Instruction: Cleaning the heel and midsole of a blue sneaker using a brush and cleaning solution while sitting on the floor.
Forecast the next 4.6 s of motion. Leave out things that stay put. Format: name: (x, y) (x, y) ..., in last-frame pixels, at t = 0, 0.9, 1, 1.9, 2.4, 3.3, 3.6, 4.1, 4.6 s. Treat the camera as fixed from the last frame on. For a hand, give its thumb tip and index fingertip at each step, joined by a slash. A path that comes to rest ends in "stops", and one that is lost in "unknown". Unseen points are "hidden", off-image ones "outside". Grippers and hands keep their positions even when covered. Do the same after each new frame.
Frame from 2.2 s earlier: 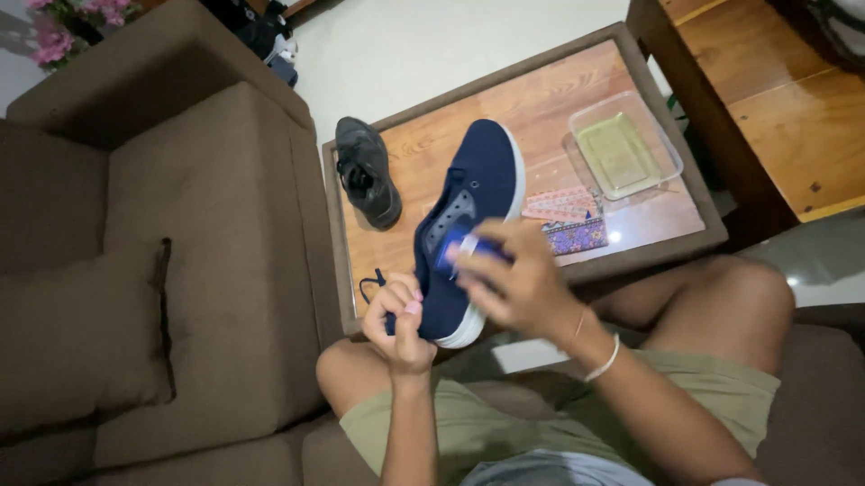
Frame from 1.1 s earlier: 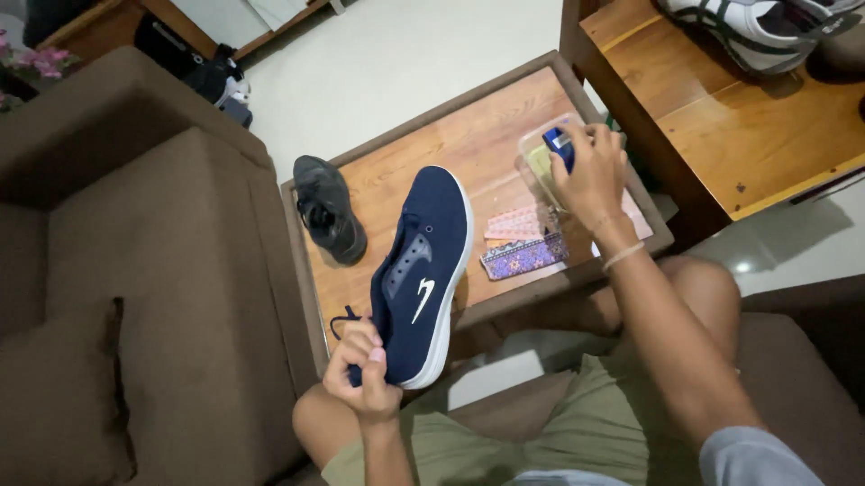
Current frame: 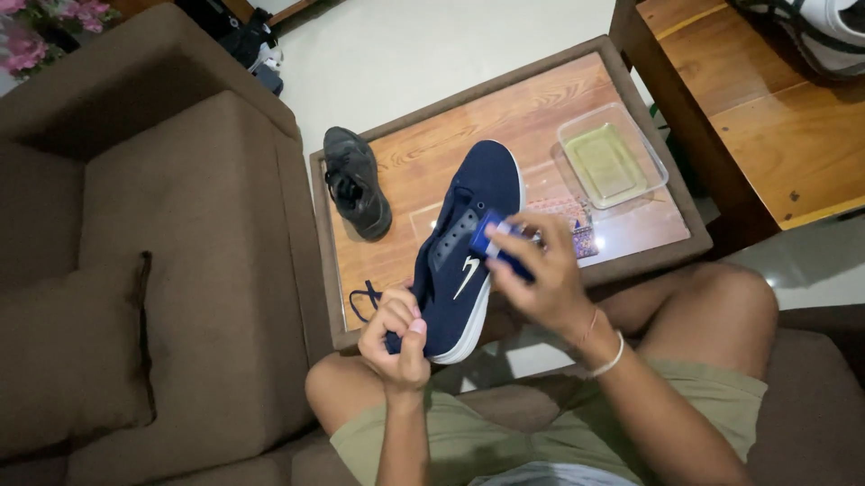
navy blue sneaker with white sole: (464, 250) (474, 253) (469, 254) (466, 256) (463, 261) (488, 287) (494, 285) (485, 273) (468, 286)
blue shoe brush: (503, 243) (526, 213) (531, 211) (530, 236) (510, 326) (577, 226) (588, 216) (593, 219) (618, 153)
left hand: (417, 312)/(407, 345) (430, 316)/(417, 348) (426, 313)/(415, 345) (419, 316)/(413, 350) (406, 325)/(389, 348) (409, 326)/(401, 336) (402, 301)/(402, 313) (444, 343)/(443, 308) (428, 360)/(415, 317)
right hand: (489, 259)/(486, 229) (515, 222)/(513, 194) (518, 220)/(518, 189) (520, 245)/(525, 213) (496, 344)/(488, 331) (616, 222)/(566, 187) (573, 220)/(588, 196) (613, 206)/(602, 190) (615, 163)/(622, 132)

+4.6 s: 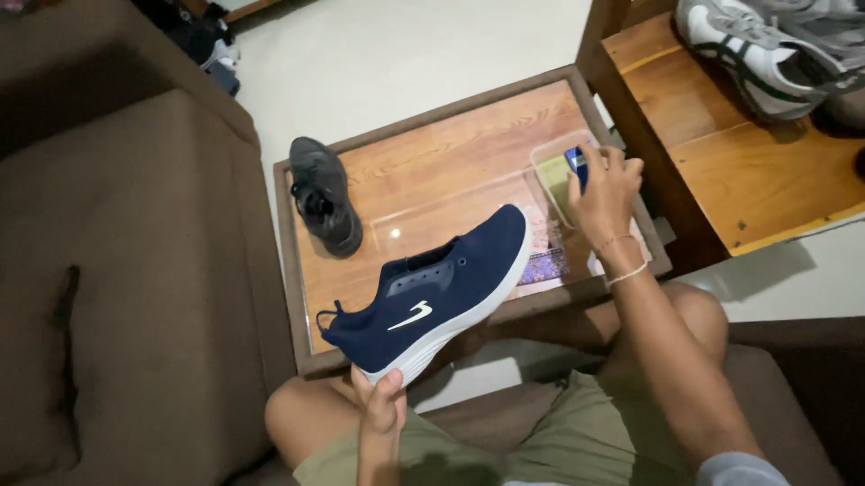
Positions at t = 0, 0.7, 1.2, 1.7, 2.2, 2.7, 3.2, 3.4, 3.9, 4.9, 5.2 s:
navy blue sneaker with white sole: (435, 297) (459, 265) (444, 271) (456, 276) (465, 278) (453, 296) (464, 311) (466, 313) (476, 302) (471, 293) (466, 308)
blue shoe brush: (578, 166) (439, 333) (459, 312) (473, 323) (495, 307) (485, 312) (503, 240) (504, 231) (544, 175) (512, 252) (514, 232)
left hand: (394, 375)/(381, 330) (444, 357)/(400, 321) (435, 354)/(387, 320) (438, 366)/(400, 325) (455, 370)/(401, 322) (428, 356)/(436, 358) (434, 369)/(440, 377) (437, 372)/(448, 377) (438, 360)/(452, 370) (439, 351)/(453, 361) (438, 366)/(449, 376)
right hand: (576, 176)/(582, 146) (424, 353)/(409, 336) (445, 324)/(427, 311) (466, 350)/(448, 324) (484, 329)/(486, 303) (487, 340)/(461, 329) (500, 261)/(481, 240) (495, 252)/(479, 230) (532, 187)/(535, 158) (506, 278)/(495, 251) (509, 258)/(493, 242)

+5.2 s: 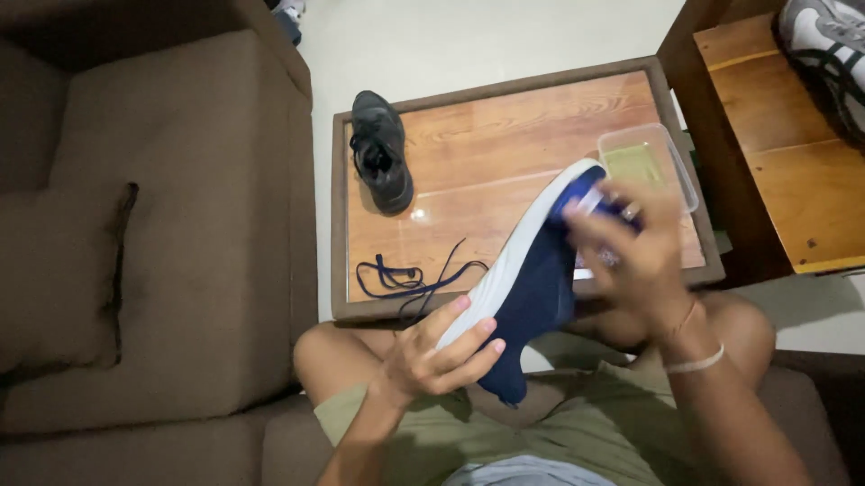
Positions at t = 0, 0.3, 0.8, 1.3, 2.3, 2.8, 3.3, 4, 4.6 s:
navy blue sneaker with white sole: (524, 278) (520, 284) (517, 274) (517, 278) (513, 276) (503, 270) (460, 248) (472, 246) (486, 253)
blue shoe brush: (592, 208) (527, 272) (553, 238) (575, 210) (635, 160) (619, 174) (669, 141) (640, 176) (633, 180)
left hand: (485, 330)/(500, 340) (484, 334)/(498, 341) (478, 330)/(494, 340) (476, 334)/(492, 344) (468, 344)/(460, 337) (487, 351)/(442, 325) (439, 331)/(401, 305) (432, 316)/(423, 282) (435, 326)/(423, 284)
right hand: (579, 234)/(569, 215) (524, 289)/(503, 275) (538, 262)/(528, 243) (561, 233)/(560, 209) (616, 171)/(629, 146) (604, 186)/(614, 160) (656, 151)/(674, 121) (625, 189)/(639, 157) (614, 198)/(619, 168)

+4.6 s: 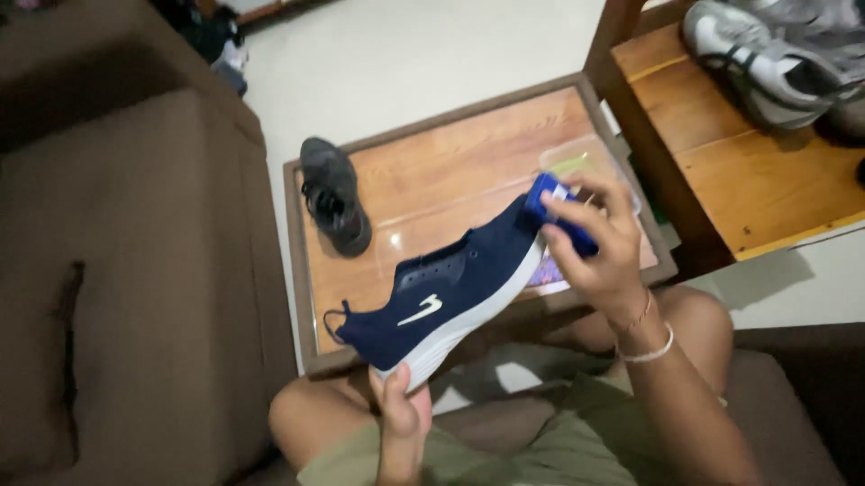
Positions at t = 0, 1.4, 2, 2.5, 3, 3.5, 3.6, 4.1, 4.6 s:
navy blue sneaker with white sole: (446, 290) (475, 279) (443, 272) (445, 273) (441, 281) (427, 287) (434, 286) (457, 259) (453, 258)
blue shoe brush: (560, 212) (491, 312) (471, 326) (512, 258) (514, 254) (572, 178) (576, 173) (502, 333) (486, 302)
left hand: (405, 371)/(389, 330) (445, 354)/(379, 307) (429, 341)/(413, 353) (420, 359)/(411, 357) (417, 366)/(409, 363) (385, 363)/(387, 332) (391, 357)/(398, 330) (415, 348)/(416, 343) (425, 354)/(414, 364)
right hand: (547, 230)/(545, 203) (478, 328)/(476, 301) (463, 346)/(452, 326) (501, 274)/(496, 250) (503, 268)/(505, 245) (572, 189)/(576, 161) (572, 183)/(577, 153) (495, 359)/(477, 331) (483, 327)/(460, 303)

